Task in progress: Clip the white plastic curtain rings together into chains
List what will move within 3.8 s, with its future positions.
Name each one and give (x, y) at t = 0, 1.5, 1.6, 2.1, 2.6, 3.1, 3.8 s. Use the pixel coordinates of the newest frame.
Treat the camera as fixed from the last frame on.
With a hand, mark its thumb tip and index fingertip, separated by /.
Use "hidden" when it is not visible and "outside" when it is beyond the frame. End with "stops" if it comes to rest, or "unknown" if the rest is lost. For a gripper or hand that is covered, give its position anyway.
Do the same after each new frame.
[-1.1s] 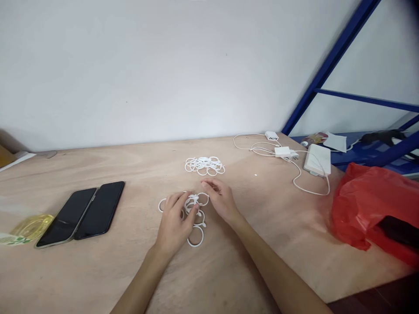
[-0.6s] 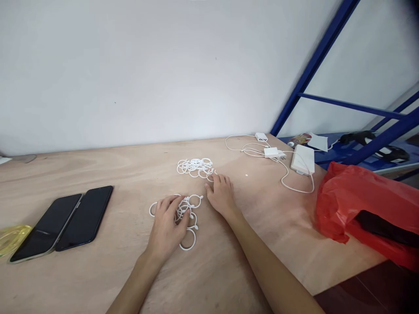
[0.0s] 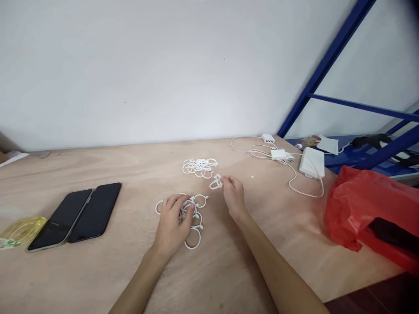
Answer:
white plastic curtain ring: (215, 184) (231, 173) (217, 173) (182, 195) (188, 203) (189, 207) hidden
white plastic curtain ring: (218, 181) (237, 172) (237, 172) (237, 172) (237, 172) (237, 172) (230, 178)
right hand: (221, 178)/(221, 183) (231, 170)/(230, 175) (220, 173)/(219, 178) (190, 204)/(182, 210) (195, 190)/(188, 190) (192, 193)/(191, 200) (229, 182)/(227, 178)

